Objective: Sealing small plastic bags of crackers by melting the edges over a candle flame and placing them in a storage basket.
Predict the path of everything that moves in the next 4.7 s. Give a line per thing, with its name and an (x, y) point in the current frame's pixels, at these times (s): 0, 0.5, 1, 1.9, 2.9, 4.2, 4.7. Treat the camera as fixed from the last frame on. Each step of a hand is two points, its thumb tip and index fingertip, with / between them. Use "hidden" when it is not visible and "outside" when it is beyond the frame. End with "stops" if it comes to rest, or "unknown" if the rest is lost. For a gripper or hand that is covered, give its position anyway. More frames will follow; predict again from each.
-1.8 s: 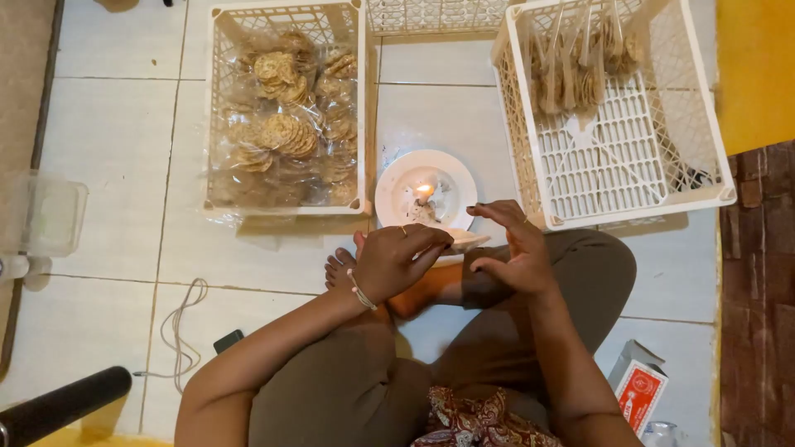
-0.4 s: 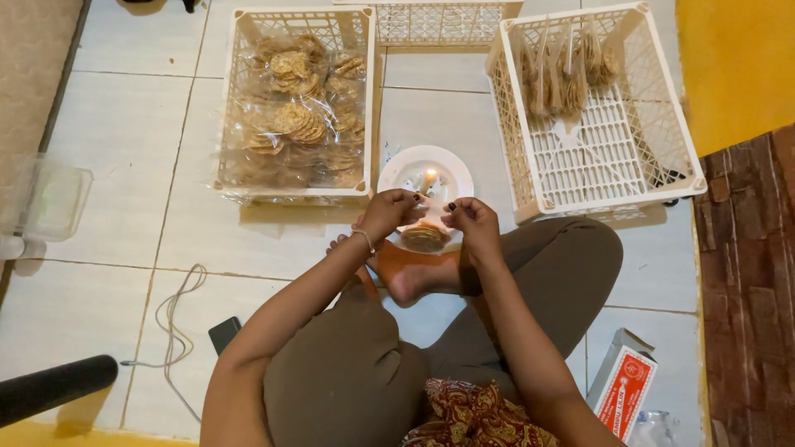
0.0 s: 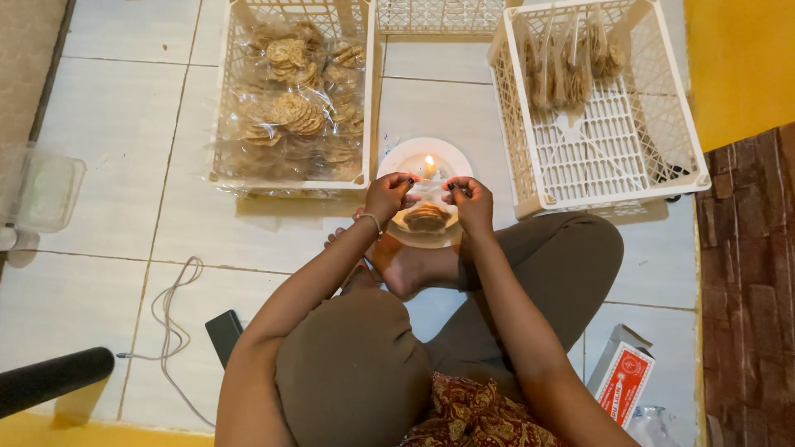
small clear plastic bag of crackers: (427, 212) (435, 199) (439, 193) (433, 187) (431, 186) (435, 186) (445, 187)
left hand: (410, 180)/(414, 179) (411, 179)/(411, 179) (413, 178)/(415, 177) (407, 177)/(409, 174) (403, 174)/(405, 172) (404, 173)/(407, 173) (429, 180)/(423, 161)
right hand: (453, 187)/(450, 183) (454, 171)/(465, 165) (458, 163)/(468, 157) (453, 158)/(463, 150) (452, 156)/(462, 147) (455, 155)/(466, 145) (472, 160)/(482, 147)

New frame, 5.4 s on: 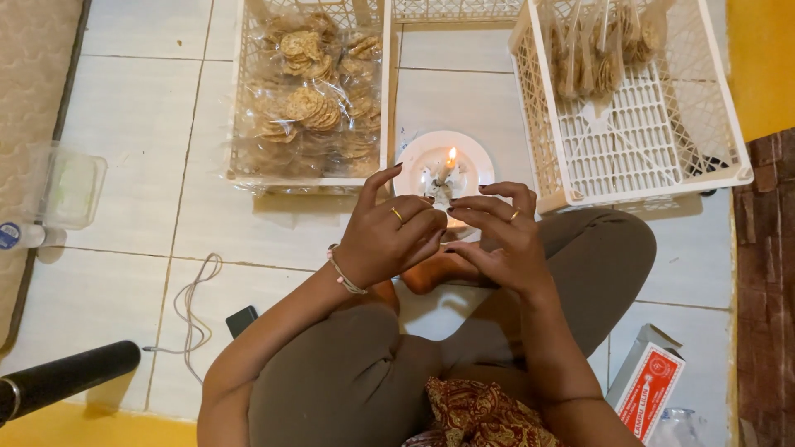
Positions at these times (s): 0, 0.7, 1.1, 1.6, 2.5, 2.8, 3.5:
left hand: (441, 219)/(441, 219) (439, 226)/(441, 227) (439, 230)/(441, 230) (438, 226)/(440, 227) (436, 227)/(436, 227) (434, 226)/(436, 226) (445, 201)/(449, 197)
right hand: (442, 247)/(448, 216) (443, 275)/(463, 184) (453, 241)/(452, 234) (450, 247)/(459, 211) (443, 236)/(450, 220) (442, 241)/(459, 189) (481, 182)/(473, 185)

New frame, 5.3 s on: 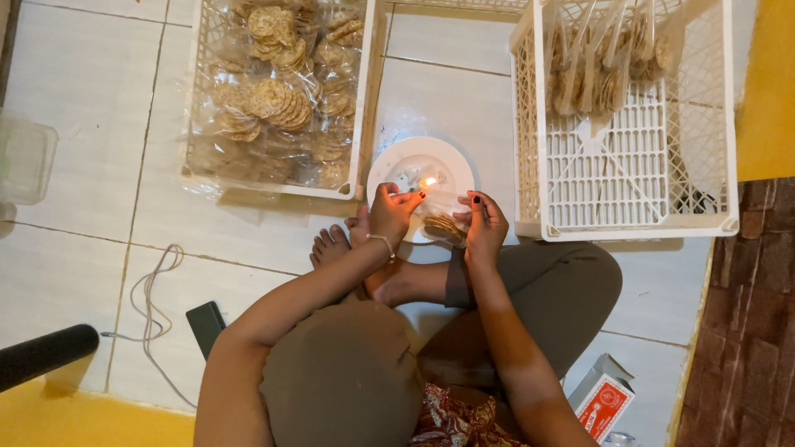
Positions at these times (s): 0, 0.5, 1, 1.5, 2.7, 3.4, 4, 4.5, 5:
small clear plastic bag of crackers: (443, 221) (444, 220) (442, 218) (438, 219) (433, 218) stops
left hand: (422, 196)/(403, 191) (422, 193)/(399, 192) (421, 191)/(394, 193) (418, 192)/(392, 194) (411, 191)/(388, 194) (405, 191)/(382, 196) (399, 191)/(381, 196) (402, 191)/(383, 195) (407, 191)/(388, 195)
right hand: (478, 199)/(471, 194) (478, 197)/(471, 191) (476, 194)/(469, 189) (473, 193)/(465, 189) (466, 191)/(460, 186) (462, 191)/(455, 186) (457, 192)/(451, 186) (460, 191)/(455, 186) (465, 193)/(458, 187)

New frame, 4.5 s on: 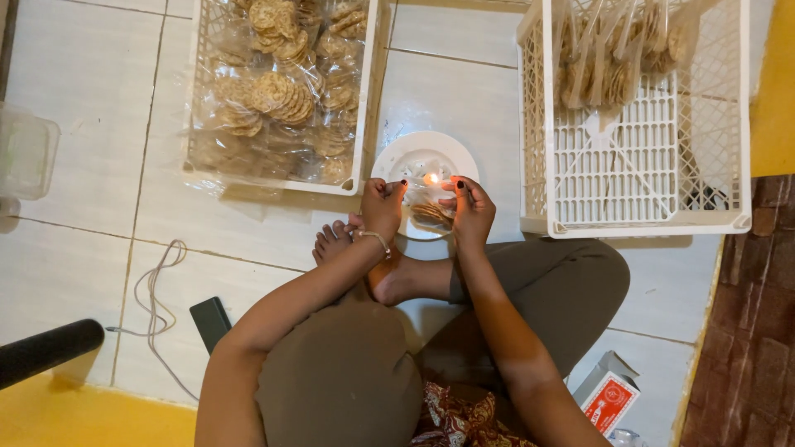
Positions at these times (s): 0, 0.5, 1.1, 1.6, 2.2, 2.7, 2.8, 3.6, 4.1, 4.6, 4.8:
small clear plastic bag of crackers: (429, 210) (433, 210) (440, 209) (445, 212) (468, 228) (470, 250) (471, 259) (434, 309) (435, 307) (434, 311) (427, 295)
left hand: (402, 183)/(383, 187) (407, 183)/(388, 187) (416, 183)/(394, 186) (423, 184)/(400, 185) (394, 174)/(395, 177) (449, 292)/(441, 225) (452, 315)/(444, 241) (401, 316)/(378, 258) (400, 310)/(380, 250) (409, 323)/(384, 247) (414, 334)/(373, 245)
right hand: (462, 183)/(456, 178) (467, 184)/(460, 178) (474, 185)/(467, 180) (481, 189)/(473, 182) (507, 216)/(499, 209) (527, 251)/(515, 242) (530, 264)/(519, 253) (490, 293)/(478, 281) (483, 292)/(473, 281) (473, 296)/(463, 285) (469, 299)/(459, 287)

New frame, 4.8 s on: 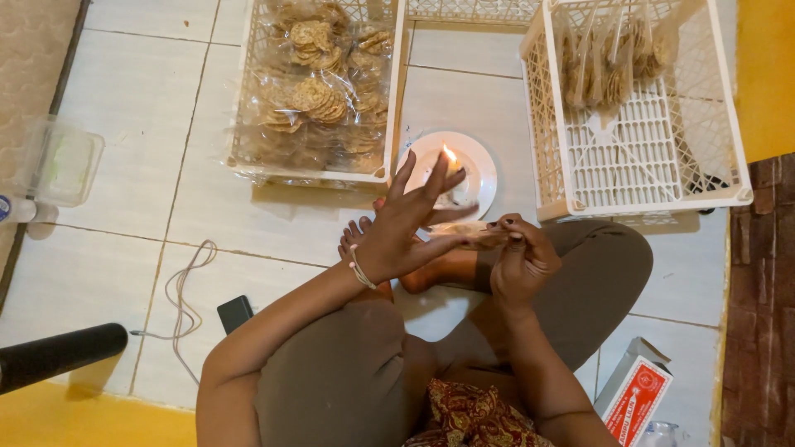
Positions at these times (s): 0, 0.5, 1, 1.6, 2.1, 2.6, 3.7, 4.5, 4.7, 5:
small clear plastic bag of crackers: (476, 233) (473, 237) (466, 237) (456, 237) (468, 236) (480, 215) (472, 189) stops
left hand: (473, 249)/(445, 154) (466, 230)/(456, 162) (465, 233)/(464, 222) (453, 218)/(448, 215) (443, 222)/(441, 219) (444, 197)/(446, 193) (456, 170)/(458, 167) stops
right hand: (515, 231)/(505, 223) (503, 231)/(491, 226) (497, 226)/(485, 221) (478, 211)/(467, 209) (499, 203)/(495, 205) (513, 184)/(508, 186) (494, 160)/(490, 162) stops

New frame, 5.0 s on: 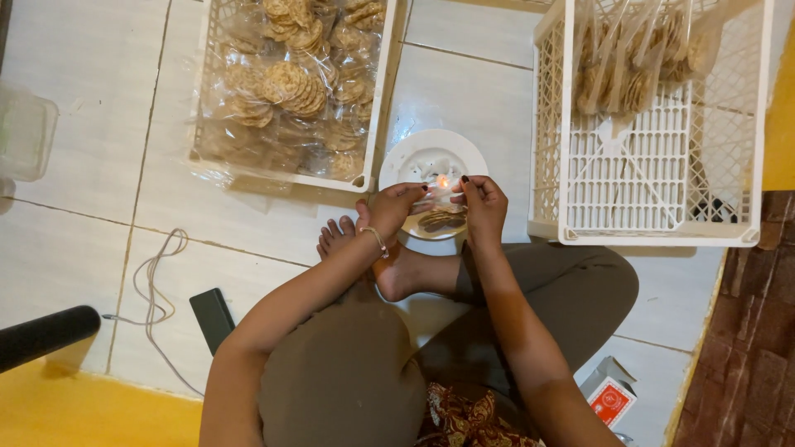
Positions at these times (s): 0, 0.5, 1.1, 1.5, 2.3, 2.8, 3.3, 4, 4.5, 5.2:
small clear plastic bag of crackers: (441, 214) (445, 227) (481, 248) (486, 252) (464, 256) (456, 250) (446, 229) (444, 216) (439, 214) (436, 216)
left hand: (427, 193)/(429, 189) (432, 203)/(434, 200) (460, 235)/(469, 235) (464, 240)/(472, 240) (457, 241)/(469, 238) (442, 225)/(447, 221) (436, 205)/(436, 201) (422, 193)/(425, 190) (418, 192)/(423, 190) (417, 198)/(418, 197)
right hand: (468, 183)/(466, 184) (473, 198)/(469, 198) (482, 259)/(489, 220) (483, 277)/(502, 216) (516, 260)/(504, 208) (498, 221)/(489, 211) (474, 198)/(470, 198) (467, 182)/(462, 181) (463, 180)/(458, 181) (456, 184)/(452, 187)

